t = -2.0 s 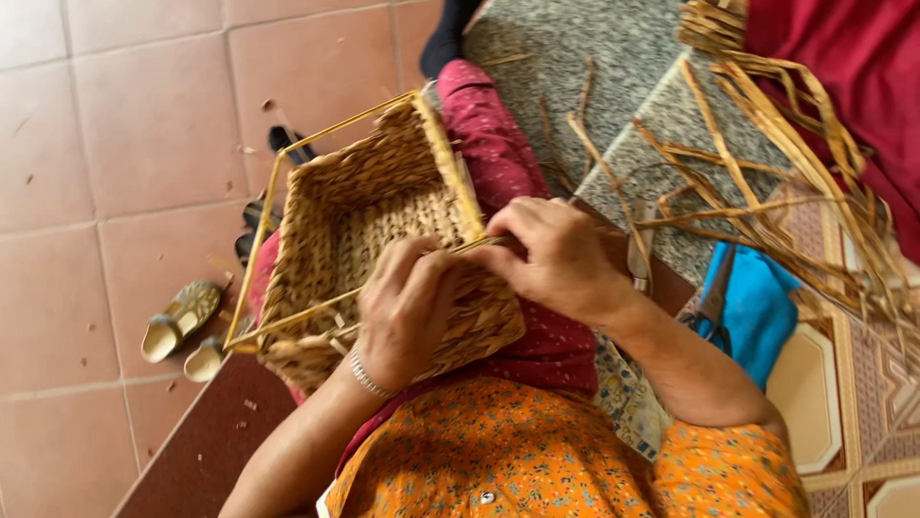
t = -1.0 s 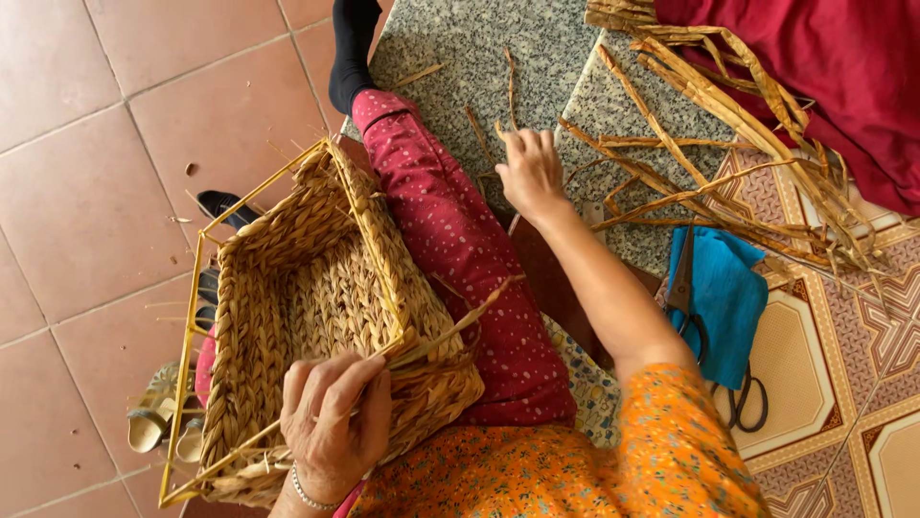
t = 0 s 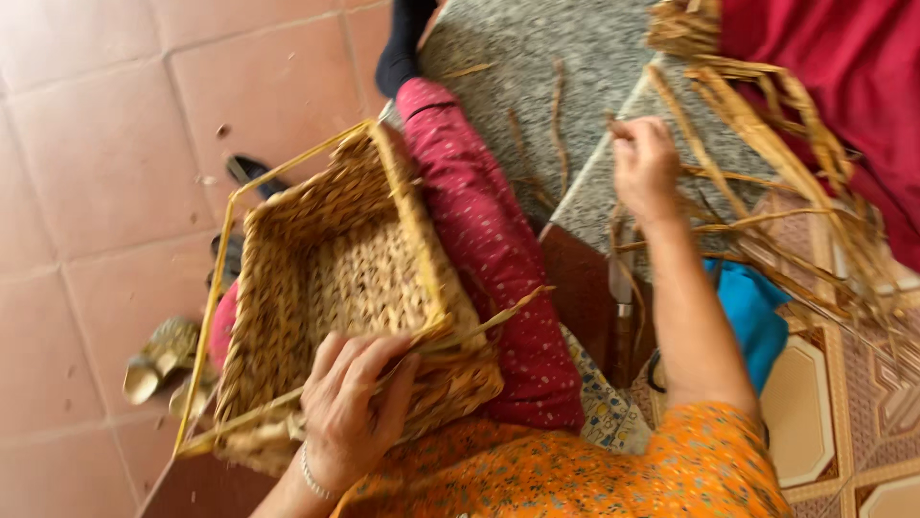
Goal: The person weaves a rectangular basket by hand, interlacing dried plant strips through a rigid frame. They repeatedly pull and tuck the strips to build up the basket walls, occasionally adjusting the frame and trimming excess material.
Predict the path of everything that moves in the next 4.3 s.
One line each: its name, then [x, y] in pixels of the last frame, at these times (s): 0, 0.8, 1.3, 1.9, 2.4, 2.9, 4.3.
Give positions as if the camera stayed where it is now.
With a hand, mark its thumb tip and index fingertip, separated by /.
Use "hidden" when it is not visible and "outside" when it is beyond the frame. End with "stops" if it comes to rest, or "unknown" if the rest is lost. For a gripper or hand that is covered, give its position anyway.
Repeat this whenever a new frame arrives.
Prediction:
rectangular woven basket with yellow frame: [345, 295] [300, 324] [304, 320] [328, 294] [330, 294] [323, 296] [321, 304]
thin dried plant strip: [700, 211] [540, 305] [541, 312] [521, 333] [512, 308] [529, 338] [520, 293]
left hand: [410, 354]/[401, 329] [411, 365]/[407, 346] [406, 329]/[405, 319] [407, 292]/[412, 282] [418, 293]/[408, 291] [419, 294]/[420, 286] [423, 315]/[440, 302]
right hand: [622, 140]/[625, 141] [412, 326]/[413, 312] [432, 313]/[441, 303] [514, 331]/[509, 320] [499, 305]/[497, 291] [561, 345]/[554, 324] [446, 330]/[426, 330]

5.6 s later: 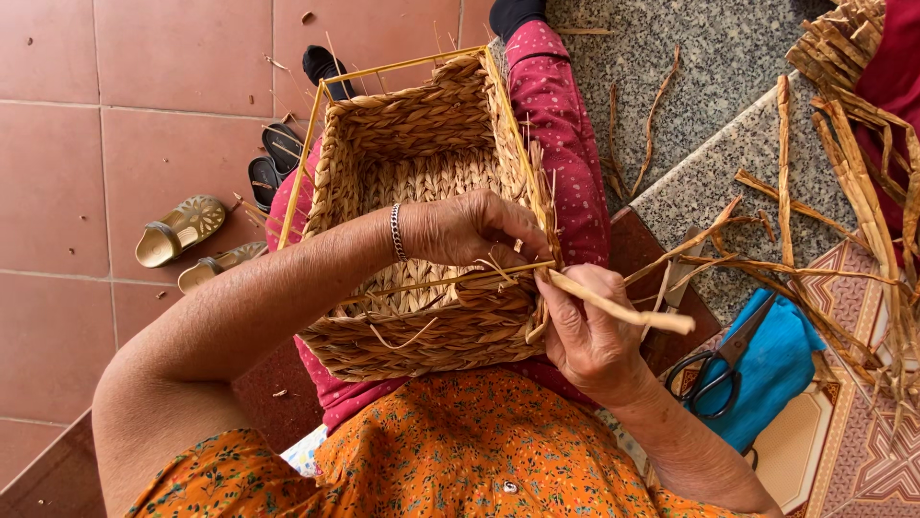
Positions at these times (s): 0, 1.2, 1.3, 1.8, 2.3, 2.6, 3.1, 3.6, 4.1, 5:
thin dried plant strip: [644, 269] [651, 295] [673, 296] [671, 282] [671, 279] [659, 287] [647, 289] [583, 303] hidden hidden
left hand: [522, 272]/[548, 260] [477, 173]/[466, 181] [475, 164]/[471, 175] [498, 164]/[501, 154] [524, 183]/[524, 186] [532, 198]/[530, 204] [537, 212]/[531, 227] [520, 216]/[517, 209] [487, 213]/[499, 194] [487, 231]/[484, 215]
right hand: [553, 292]/[543, 266] [545, 290]/[562, 270] [558, 285]/[562, 271] [552, 296]/[577, 287] [566, 299]/[585, 293] [536, 306]/[542, 277] [525, 294]/[519, 274] [571, 275]/[566, 259] [557, 264]/[538, 249] [534, 268]/[539, 244]

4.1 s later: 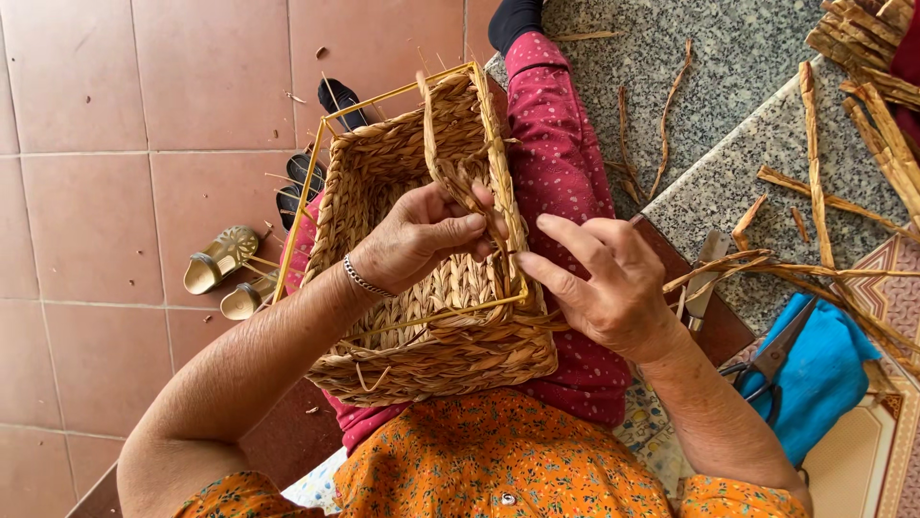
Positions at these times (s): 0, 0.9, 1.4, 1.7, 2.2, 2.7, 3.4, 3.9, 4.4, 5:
rectangular woven basket with yellow frame: [420, 242] [422, 241] [417, 245] [424, 241] [424, 237] [417, 227] [402, 229] [396, 234] [401, 228] [405, 228]
left hand: [476, 218]/[490, 197] [481, 235]/[478, 218] [500, 265]/[504, 255] [520, 256]/[517, 251] [514, 250]/[505, 215] [454, 313]/[460, 281] [500, 269]/[502, 238] [498, 283]/[494, 265] [492, 287]/[496, 249] [499, 283]/[511, 264]
right hand: [549, 265]/[525, 252] [527, 270]/[529, 246] [528, 271]/[530, 253] [541, 274]/[527, 241] [542, 266]/[545, 253] [600, 267]/[607, 278] [590, 239]/[597, 234] [674, 240]/[685, 180] [540, 261]/[549, 246] [567, 266]/[585, 254]

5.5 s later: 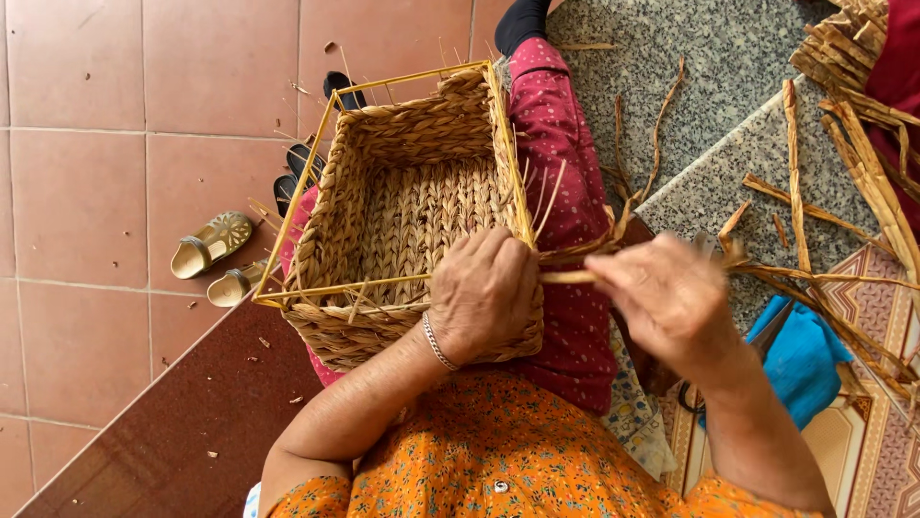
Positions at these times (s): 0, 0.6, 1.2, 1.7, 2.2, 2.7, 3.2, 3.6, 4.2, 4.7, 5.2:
rectangular woven basket with yellow frame: [414, 223] [388, 228] [419, 226] [450, 187] [412, 195] [381, 198] [395, 192] [385, 194] [410, 174] [436, 162] [383, 181]
left hand: [535, 255]/[518, 268] [486, 235]/[465, 252] [216, 195]/[228, 215] [268, 186]/[287, 203] [276, 214]/[262, 199] [297, 237]/[273, 225] [313, 223]/[302, 185] [329, 216]/[316, 210] [320, 196]/[312, 200] [347, 180]/[341, 172] [328, 227]/[319, 179]
right hand: [589, 282]/[586, 265] [566, 229]/[547, 228] [586, 100]/[591, 87] [583, 116]/[623, 99] [365, 226]/[337, 196] [346, 240]/[332, 227] [341, 203]/[344, 190] [317, 190]/[322, 184] [343, 200]/[355, 193] [365, 212]/[372, 192] [330, 217]/[325, 204]

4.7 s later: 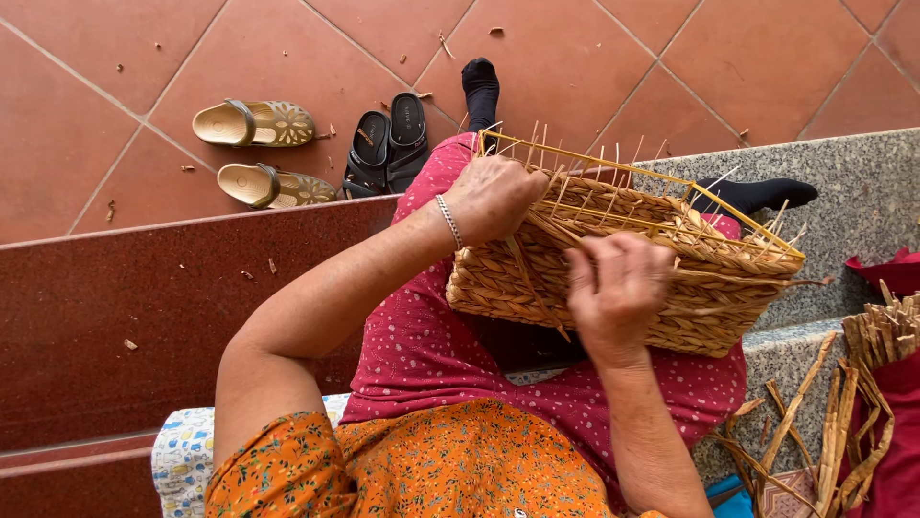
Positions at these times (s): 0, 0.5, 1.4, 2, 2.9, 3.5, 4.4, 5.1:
rectangular woven basket with yellow frame: [618, 253] [625, 257] [635, 260] [627, 267] [595, 277] [558, 258] [686, 316] [537, 262]
left hand: [519, 199]/[521, 191] [508, 236]/[542, 199] [525, 231]/[533, 222] [524, 201]/[518, 198] [498, 208]/[499, 196] [465, 187]/[464, 181] [603, 250]/[600, 241] [438, 194]/[436, 183]
right hand: [559, 253]/[583, 246] [555, 244]/[560, 232] [560, 214]/[584, 216] [528, 272]/[560, 241] [675, 384]/[677, 381] [722, 365]/[728, 368] [609, 294]/[624, 282] [775, 394]/[790, 390]

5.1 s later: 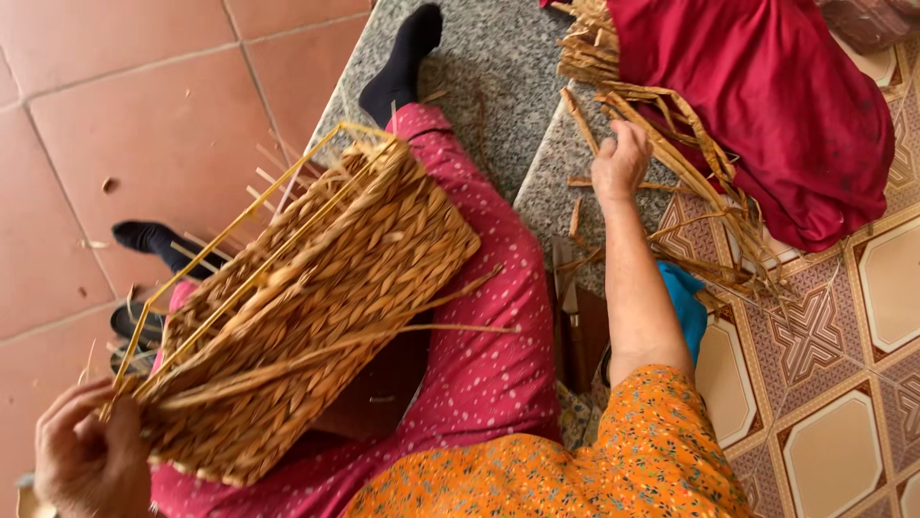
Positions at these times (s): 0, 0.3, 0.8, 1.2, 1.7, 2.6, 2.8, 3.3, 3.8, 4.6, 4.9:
rectangular woven basket with yellow frame: [305, 309] [291, 320] [316, 281] [263, 326] [266, 320] [262, 337] [271, 328] [292, 309] [304, 298] [287, 318] [295, 306]
long thick dried plant strip: [687, 173] [699, 178] outside outside outside outside outside outside outside outside outside
left hand: [127, 405]/[109, 406] [106, 418]/[89, 422] [158, 377]/[138, 377] [180, 414]/[171, 416] [171, 358]/[138, 349] [224, 381]/[196, 361] [203, 370]/[179, 353] [204, 345]/[194, 341] [228, 324]/[227, 321] [223, 363]/[208, 353] [224, 349]/[214, 351]
right hand: [608, 140]/[612, 125] [622, 133]/[629, 124] [404, 244]/[412, 235] [181, 389]/[189, 379] [197, 378]/[192, 366] [181, 376]/[161, 366] [204, 345]/[194, 332] [241, 342]/[259, 328] [294, 343]/[284, 329] [239, 329]/[244, 304] [243, 324]/[261, 306]

